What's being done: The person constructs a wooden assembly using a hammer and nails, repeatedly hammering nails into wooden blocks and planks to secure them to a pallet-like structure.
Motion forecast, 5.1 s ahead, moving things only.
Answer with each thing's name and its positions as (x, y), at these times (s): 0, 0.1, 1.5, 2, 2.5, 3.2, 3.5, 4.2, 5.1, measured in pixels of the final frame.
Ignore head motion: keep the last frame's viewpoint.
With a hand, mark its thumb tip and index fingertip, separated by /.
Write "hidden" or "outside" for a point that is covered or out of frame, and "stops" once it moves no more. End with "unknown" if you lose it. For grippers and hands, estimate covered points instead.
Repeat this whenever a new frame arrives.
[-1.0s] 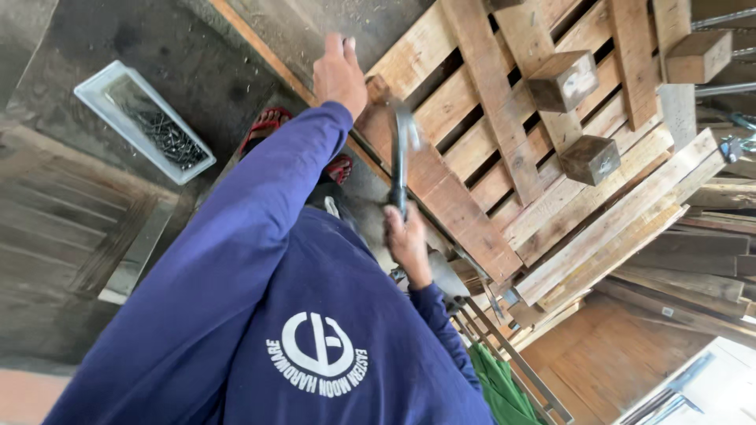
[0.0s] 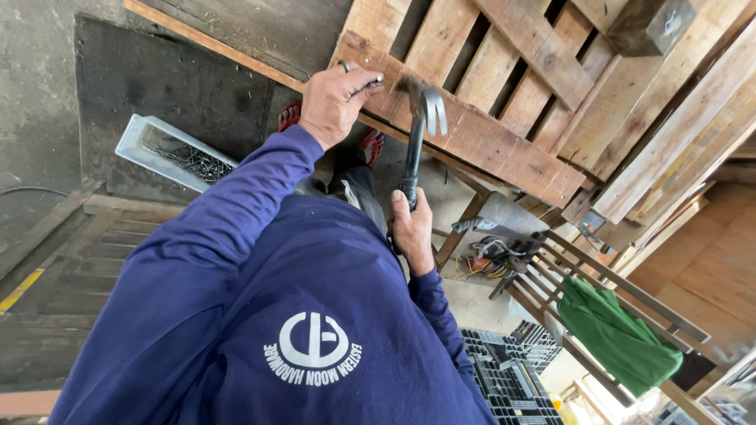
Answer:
claw hammer with black grip: (415, 148) (418, 145) (528, 228) (649, 259) (654, 258) (416, 160) (454, 169) (516, 239) (550, 246)
bunch of dark nails: (369, 86) (372, 88) hidden hidden hidden (330, 27) (390, 73) (521, 174) (528, 177)
left hand: (378, 89)/(378, 75) (378, 90)/(379, 76) (328, 3)/(323, 12) (326, 1)/(318, 3) outside/(320, 3) (341, 11)/(333, 22) outside (542, 183)/(532, 180) (536, 184)/(536, 178)
right hand: (397, 193)/(400, 199) (400, 200)/(399, 204) (549, 257)/(502, 211) (611, 293)/(595, 214) (596, 273)/(602, 239) (402, 196)/(395, 199) (427, 225)/(432, 216) (495, 268)/(485, 268) (526, 281)/(516, 281)

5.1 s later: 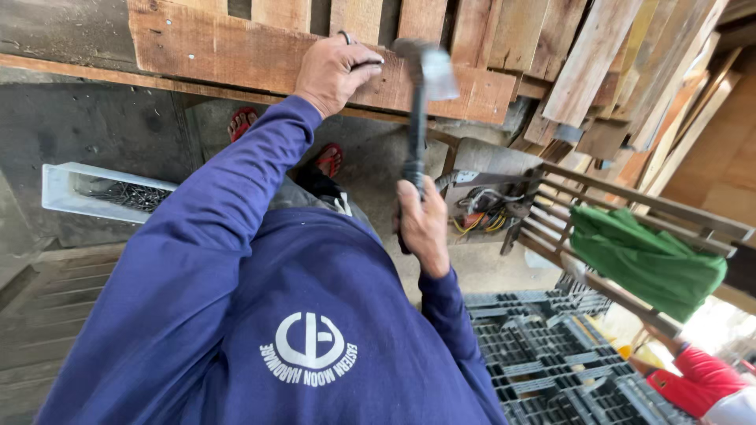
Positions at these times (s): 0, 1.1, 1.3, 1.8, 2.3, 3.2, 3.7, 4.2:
claw hammer with black grip: (417, 130) (685, 273) (443, 180) (415, 148) (380, 125) (389, 129) (366, 139) (374, 139)
bunch of dark nails: (364, 64) hidden hidden hidden hidden (315, 89) (313, 74) (337, 51)
single steel nail: (382, 64) (364, 61) stops
left hand: (377, 67)/(377, 60) outside outside outside unknown
right hand: (404, 184)/(403, 190) (523, 209)/(512, 185) (403, 179)/(394, 175) (386, 176)/(382, 173) (380, 168)/(385, 168) (371, 182)/(374, 187) (340, 181)/(341, 189) (339, 183)/(338, 193)

